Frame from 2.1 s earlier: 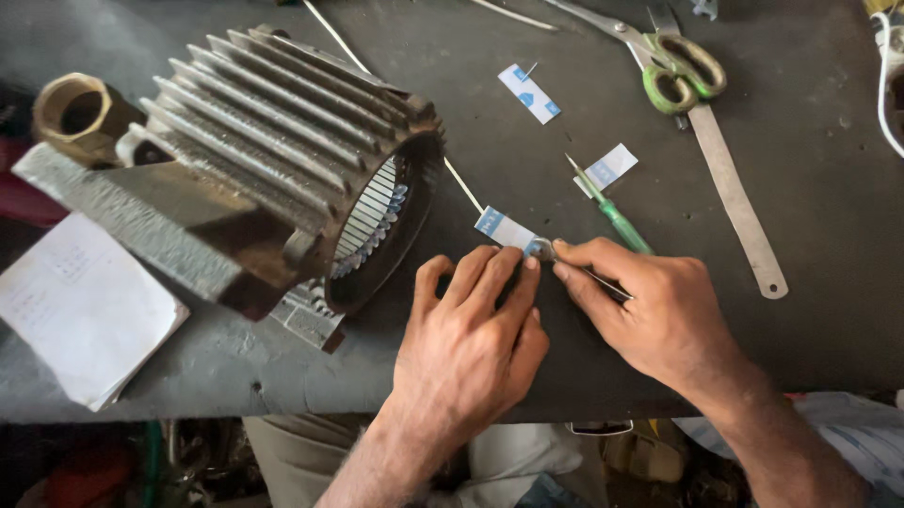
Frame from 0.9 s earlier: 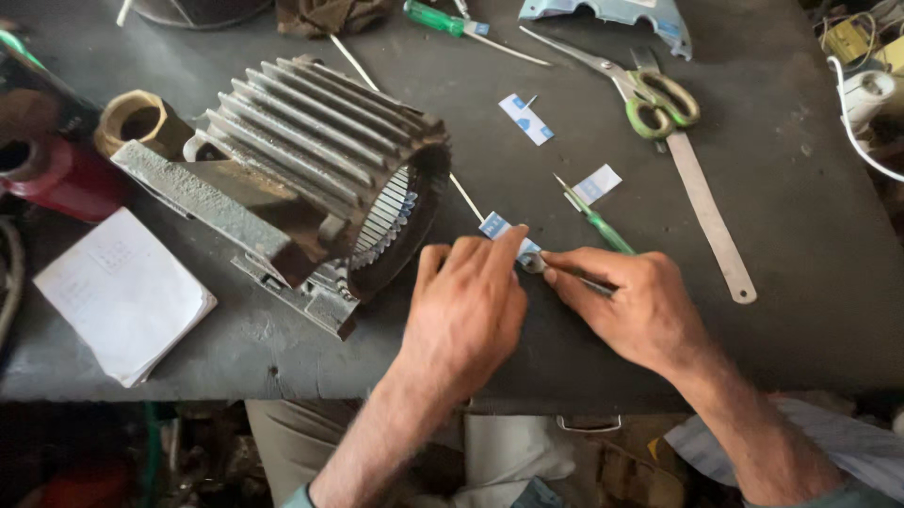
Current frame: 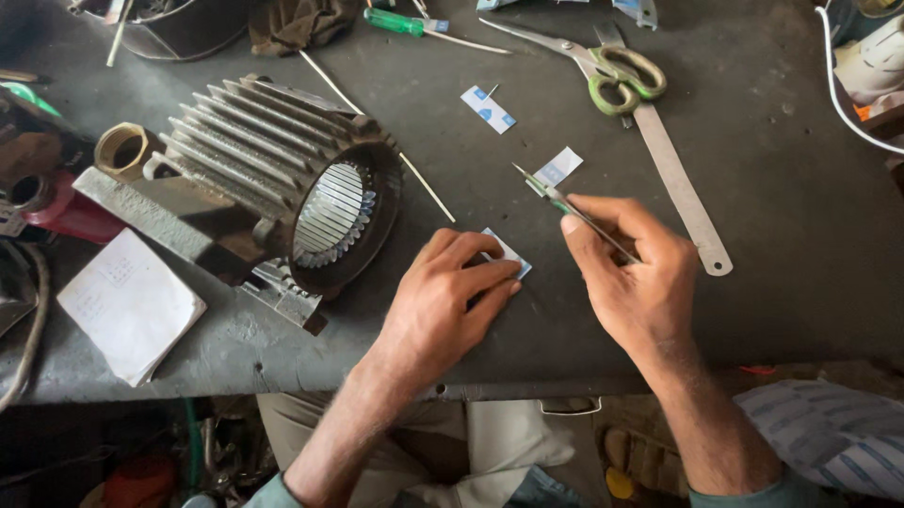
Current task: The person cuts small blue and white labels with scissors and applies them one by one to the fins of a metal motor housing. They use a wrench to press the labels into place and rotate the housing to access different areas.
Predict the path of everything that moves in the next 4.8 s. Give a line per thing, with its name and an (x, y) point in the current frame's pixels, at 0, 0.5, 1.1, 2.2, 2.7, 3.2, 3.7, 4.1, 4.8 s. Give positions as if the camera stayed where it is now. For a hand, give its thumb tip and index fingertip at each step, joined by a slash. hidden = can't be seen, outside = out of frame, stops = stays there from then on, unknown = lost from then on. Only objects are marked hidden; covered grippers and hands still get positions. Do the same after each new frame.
finned metal motor housing: (261, 195) (261, 195) (261, 195) (261, 195) (261, 195) (261, 195) (261, 195) (261, 195) (283, 144)
small open-ended steel wrench: (596, 230) (589, 270) (592, 268) (594, 253) stops
blue and white label with blue ends: (506, 254) (493, 234) (495, 232) (503, 294) (480, 332) (452, 336) (469, 363) (418, 342) hidden
left hand: (511, 291)/(513, 264) (519, 301)/(518, 270) (507, 311)/(510, 258) (494, 301)/(490, 276) (458, 335)/(456, 326) (443, 357)/(436, 316) (426, 382)/(430, 366) (382, 382)/(363, 362) (335, 35)/(320, 51)
right hand: (569, 222)/(576, 200) (552, 259)/(553, 235) (555, 260)/(558, 236) (516, 314)/(514, 272) (476, 350)/(466, 307) (465, 354)/(459, 326) (454, 397)/(444, 347) (432, 361)/(430, 332) (394, 184)/(397, 170)

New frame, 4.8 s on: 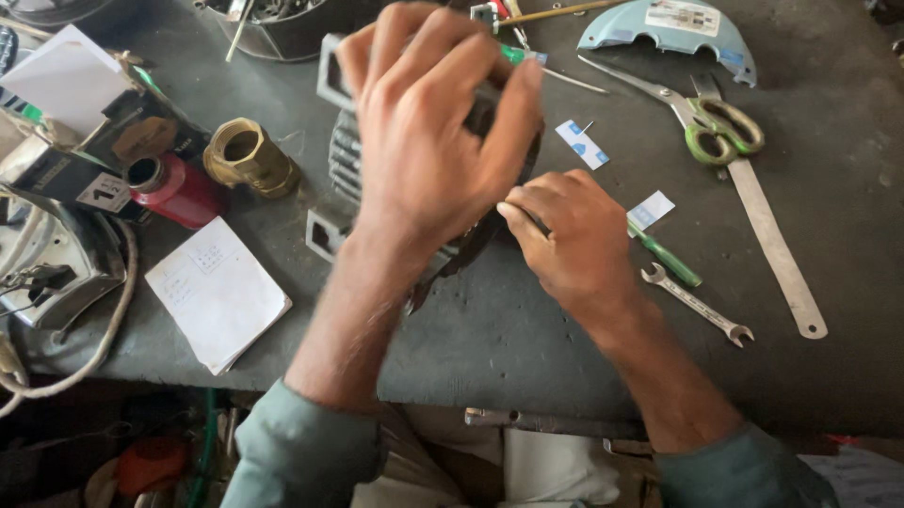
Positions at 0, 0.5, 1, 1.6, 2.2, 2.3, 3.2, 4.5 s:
finned metal motor housing: (417, 162) (432, 139) (422, 155) (420, 154) (424, 155) (420, 156) (422, 158) (430, 157)
blue and white label with blue ends: hidden hidden hidden (530, 203) (519, 209) (517, 210) (511, 213) hidden
left hand: (529, 75)/(502, 87) (578, 50)/(547, 52) (540, 59)/(514, 79) (538, 65)/(506, 93) (543, 66)/(514, 89) (541, 65)/(512, 91) (538, 72)/(508, 94) (533, 87)/(504, 109)
right hand: (504, 211)/(511, 198) (502, 198)/(506, 184) (500, 193)/(505, 185) (486, 189)/(503, 187) (501, 216)/(507, 200) (503, 220)/(510, 195) (501, 219)/(508, 206) (503, 202)/(510, 189)

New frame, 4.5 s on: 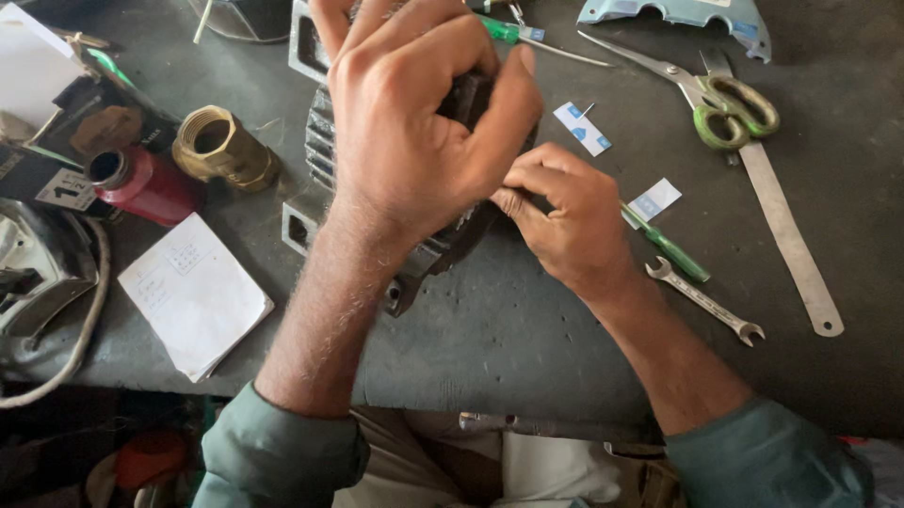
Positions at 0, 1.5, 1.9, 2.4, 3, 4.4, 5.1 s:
finned metal motor housing: (403, 148) (423, 188) (409, 222) (347, 253) (460, 200) (459, 200) (449, 214)
left hand: (509, 63)/(477, 91) (435, 155)/(416, 185) (289, 218)/(249, 151) (312, 337)/(295, 279) (416, 360)/(317, 335) (369, 254)/(273, 220) (500, 442)/(362, 336)
right hand: (489, 194)/(496, 180) (497, 196)/(505, 182) (509, 198)/(513, 182) (322, 420)/(381, 317) (602, 166)/(513, 131) (498, 69)/(478, 101) (588, 179)/(531, 174)

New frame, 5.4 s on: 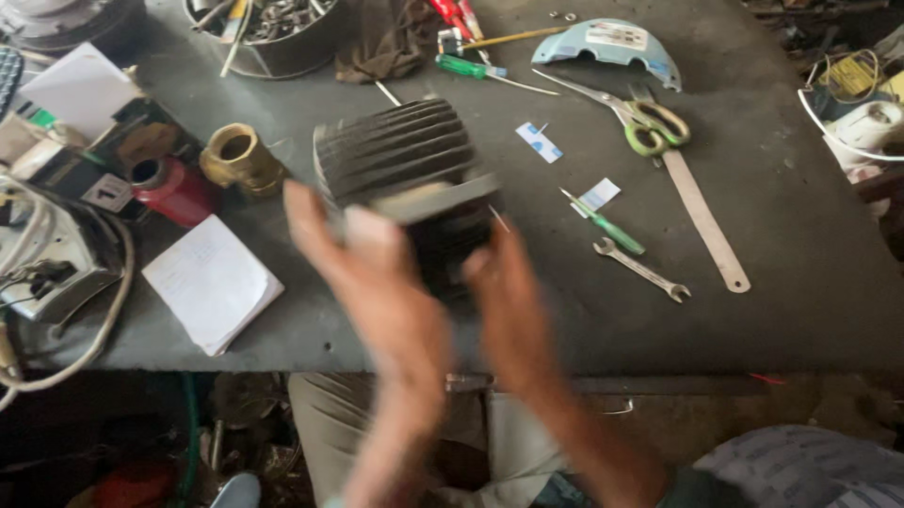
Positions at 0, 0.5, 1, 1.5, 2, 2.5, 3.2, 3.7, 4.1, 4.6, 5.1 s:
finned metal motor housing: (403, 183) (380, 170) stops
white label with blue patches: (538, 141) (538, 141) (541, 144) (549, 143) (561, 129) (554, 161) (541, 176) (546, 178) (546, 172) (547, 181) (539, 185)
left hand: (376, 214)/(297, 188) (246, 198)/(232, 169) (483, 317)/(467, 285) (483, 313)/(467, 282) (485, 300)/(471, 271) (528, 206)/(526, 196) (513, 204)/(505, 190) (573, 252)/(548, 216) (590, 289)/(565, 247) (591, 291)/(560, 243) (526, 244)/(488, 204)
right hand: (479, 254)/(485, 213) (540, 200)/(535, 179) (560, 163)/(529, 119) (562, 166)/(546, 131) (556, 164)/(550, 103) (543, 189)/(531, 193) (541, 188)/(525, 186) (537, 185)/(529, 181) (532, 179)/(528, 178) (525, 189)/(528, 185) (534, 198)/(534, 170)

